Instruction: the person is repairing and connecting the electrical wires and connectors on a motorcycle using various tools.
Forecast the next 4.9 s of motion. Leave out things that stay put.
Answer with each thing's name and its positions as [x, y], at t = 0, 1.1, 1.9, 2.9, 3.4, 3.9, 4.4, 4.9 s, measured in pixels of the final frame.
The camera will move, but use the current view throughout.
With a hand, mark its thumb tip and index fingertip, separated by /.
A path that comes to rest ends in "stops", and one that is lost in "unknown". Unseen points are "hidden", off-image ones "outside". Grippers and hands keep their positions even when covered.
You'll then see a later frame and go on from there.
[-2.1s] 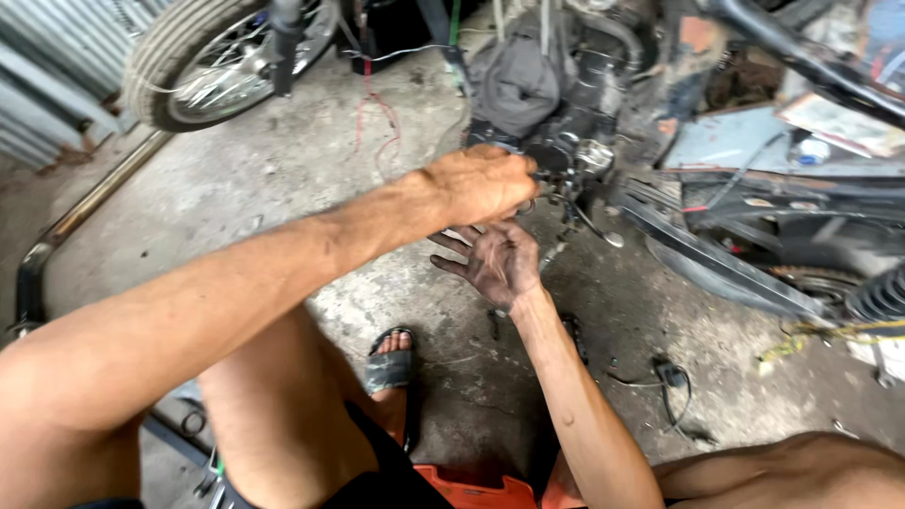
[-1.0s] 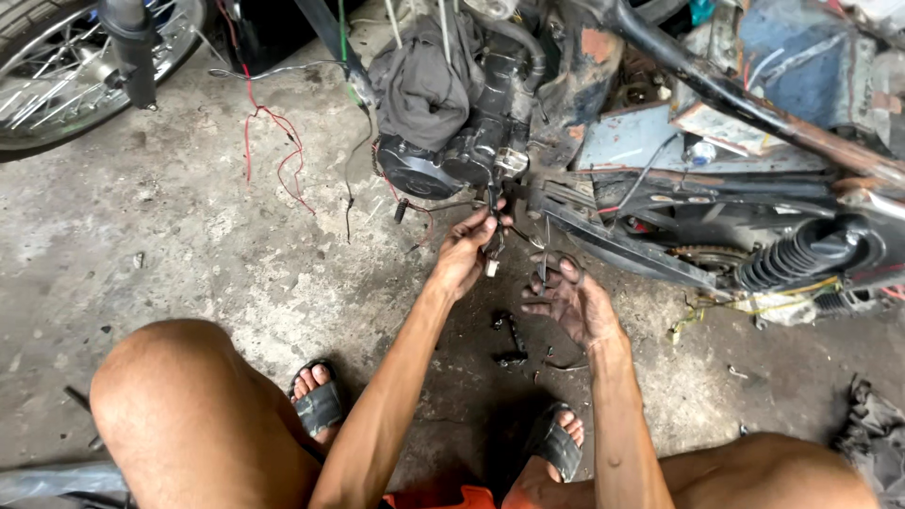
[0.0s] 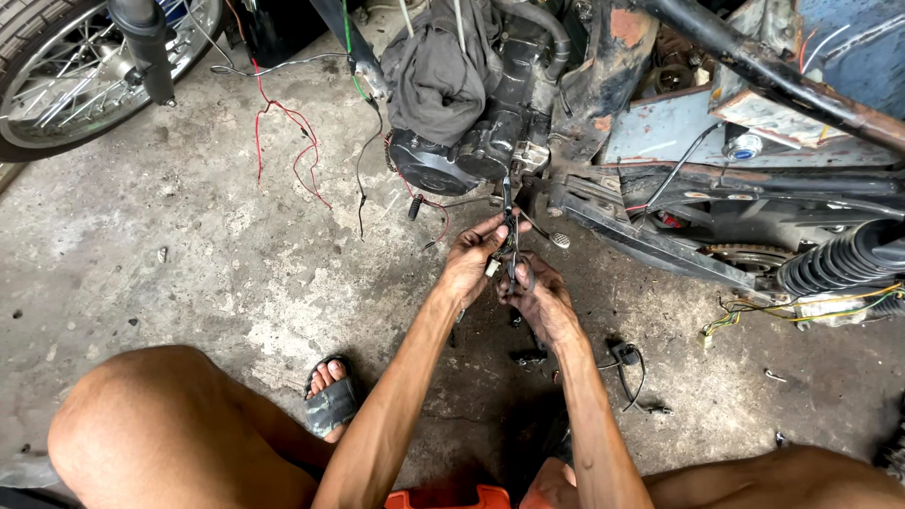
black-handled metal scissors: [515, 259] [512, 253] [520, 247] [514, 249] stops
left hand: [509, 231]/[515, 211] [509, 234]/[512, 214] [501, 222]/[511, 229] [502, 234]/[501, 239] [495, 239]/[498, 243] [497, 238]/[497, 244] [496, 240]/[496, 245] [486, 236]/[489, 242]
right hand: [519, 265]/[504, 256] [508, 269]/[503, 257] [523, 254]/[509, 244] [507, 259]/[501, 251] [503, 256]/[495, 247] [514, 245]/[504, 241] stops

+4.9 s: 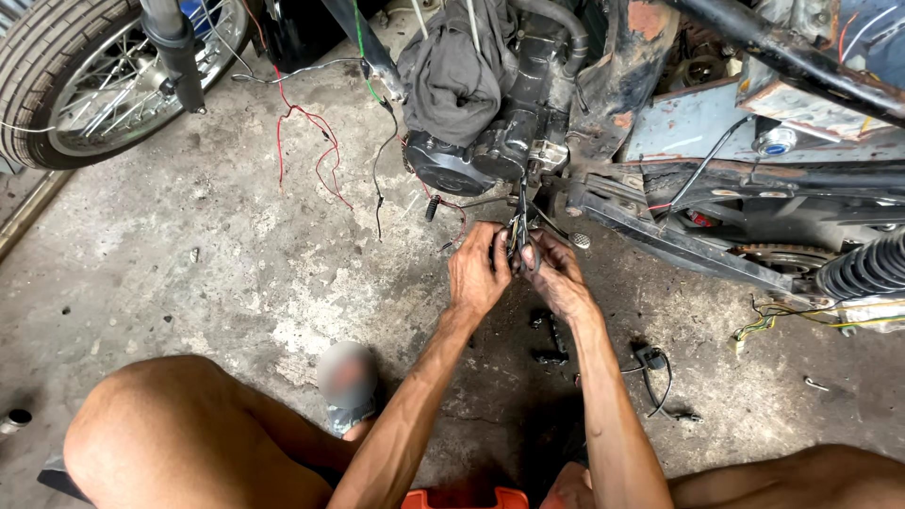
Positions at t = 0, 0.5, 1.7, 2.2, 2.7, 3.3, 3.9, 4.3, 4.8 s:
black-handled metal scissors: [527, 243] [561, 244] [556, 250] [549, 262] [567, 236] [533, 244] [527, 240] [533, 235] [536, 235]
left hand: [502, 236]/[506, 242] [516, 234]/[517, 237] [509, 221]/[517, 205] [513, 219]/[515, 210] [513, 218]/[515, 212] [507, 214]/[511, 211] [511, 215]/[515, 211] [516, 214]/[519, 208] [519, 213]/[522, 207]
right hand: [524, 246]/[517, 242] [563, 252]/[550, 234] [537, 268]/[543, 234] [530, 280]/[536, 239] [569, 241]/[556, 226] [527, 249]/[522, 244] [516, 247]/[512, 234] [530, 238]/[523, 228] [526, 243]/[527, 223]

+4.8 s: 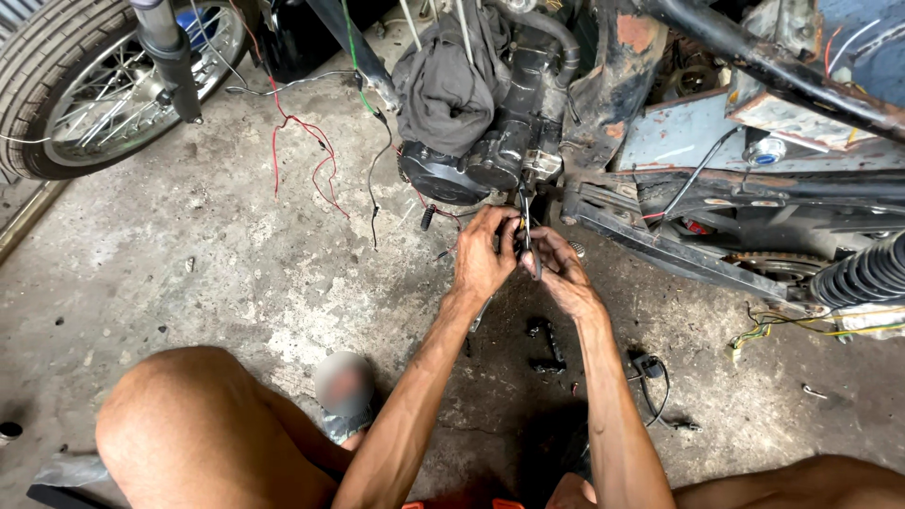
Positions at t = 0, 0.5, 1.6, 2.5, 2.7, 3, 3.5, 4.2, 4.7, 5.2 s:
black-handled metal scissors: [532, 245] [532, 245] [537, 249] [536, 234] [536, 230] [533, 229] [536, 228] [541, 226] [533, 234] [566, 235]
left hand: [515, 223]/[518, 217] [517, 223]/[520, 218] [511, 207]/[514, 205] [512, 202]/[518, 203] [517, 205]/[520, 207] [517, 205]/[520, 206] [517, 203]/[521, 206] [518, 204]/[521, 205] [507, 207]/[513, 207] [492, 214]/[494, 210]
right hand: [522, 253]/[523, 233] [522, 260]/[522, 238] [533, 256]/[528, 241] [537, 242]/[533, 233] [527, 241]/[524, 235] [522, 242]/[521, 240] [536, 229]/[526, 232] [553, 220]/[534, 226] [537, 233]/[531, 235] [550, 249]/[542, 231]

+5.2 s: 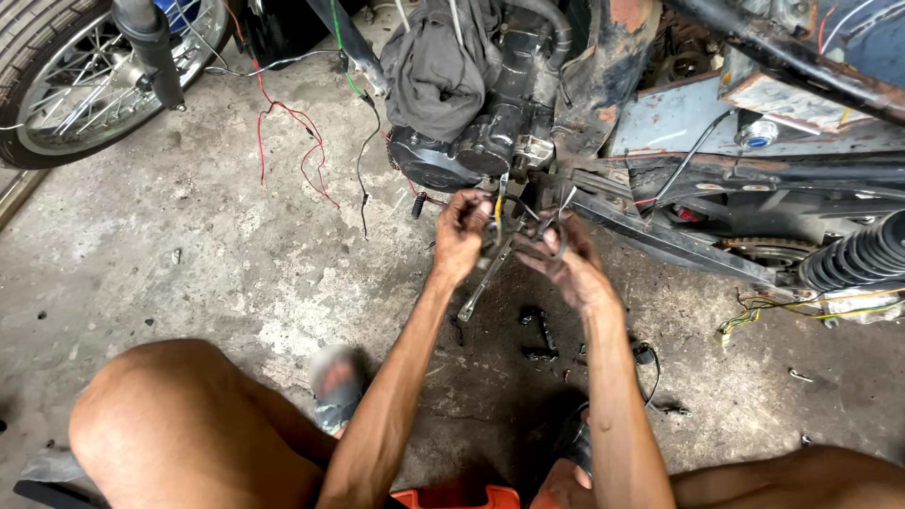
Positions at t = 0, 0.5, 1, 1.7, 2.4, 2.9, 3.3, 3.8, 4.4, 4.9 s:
black-handled metal scissors: [559, 223] [558, 209] [555, 215] [533, 216] [521, 230] [530, 231] [519, 230] [581, 194] [578, 192] [581, 237]
black-sleeved wire bundle with white connector: [498, 209] [522, 206] [524, 210] [521, 202] [507, 214] [499, 214] [500, 210] [516, 213] [518, 209] [514, 203]
left hand: [483, 203]/[486, 199] [503, 217]/[500, 196] [520, 239]/[519, 226] [508, 159]/[513, 162] [503, 174]/[505, 171] [503, 196]/[503, 185] [502, 201]/[504, 186] [520, 204]/[506, 187] [505, 196]/[510, 188] [516, 196]/[517, 186]
right hand: [542, 238]/[534, 220] [542, 212]/[544, 206] [542, 212]/[547, 209] [525, 227]/[541, 217] [524, 240]/[537, 230] [532, 244]/[530, 230] [513, 249]/[522, 230] [586, 215]/[599, 204] [582, 221]/[593, 214] [507, 157]/[501, 165]

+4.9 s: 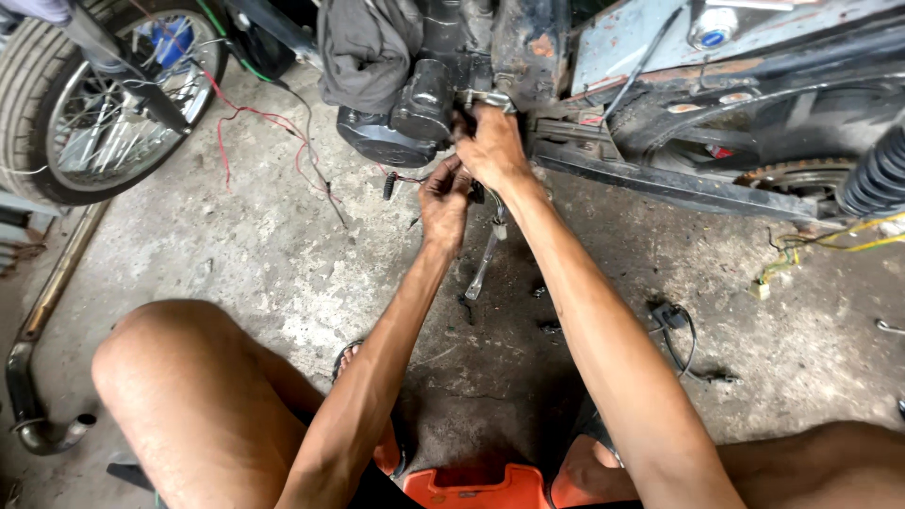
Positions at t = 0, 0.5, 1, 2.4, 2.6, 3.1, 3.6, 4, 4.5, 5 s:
black-handled metal scissors: [559, 198] [569, 246] stops
black-sleeved wire bundle with white connector: [471, 173] [457, 163] [465, 157] [470, 146] stops
left hand: [469, 164]/[470, 154] [460, 175]/[457, 164] [440, 153]/[451, 143] [454, 134]/[456, 137] [452, 132]/[456, 135] [456, 133]/[461, 130] [462, 142]/[462, 131] [462, 135]/[464, 135] [463, 142]/[463, 139] [464, 134]/[466, 136]
right hand: [451, 124]/[453, 134] [445, 138]/[445, 135] [455, 163]/[460, 154] [478, 149]/[479, 144] [480, 149]/[482, 139] [480, 158]/[484, 155] [474, 161]/[479, 161] [469, 165]/[473, 165] [465, 164]/[470, 166] [475, 145]/[479, 125]

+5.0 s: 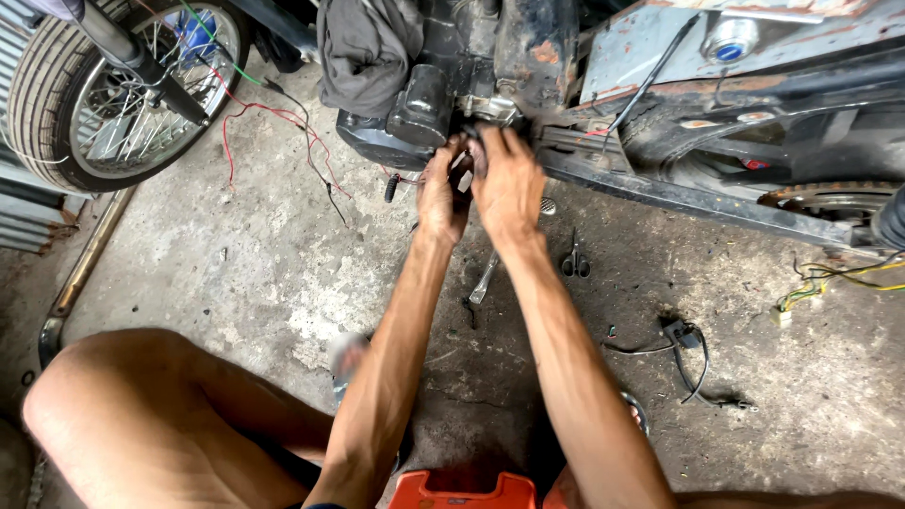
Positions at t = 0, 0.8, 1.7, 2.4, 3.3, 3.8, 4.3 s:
black-sleeved wire bundle with white connector: [468, 153] [469, 139] [469, 144] [463, 136] [455, 155] [456, 164] [457, 168]
left hand: [462, 136]/[466, 138] [465, 133]/[470, 140] [465, 132]/[467, 132] [465, 144]/[462, 135] [449, 157]/[460, 154] [451, 164]/[467, 177] [448, 178]/[464, 196]
right hand: [473, 148]/[478, 128] [470, 138]/[466, 144] [471, 149]/[473, 140] [460, 129]/[459, 126] [460, 131]/[459, 143] [478, 151]/[485, 144] [502, 146]/[516, 139]

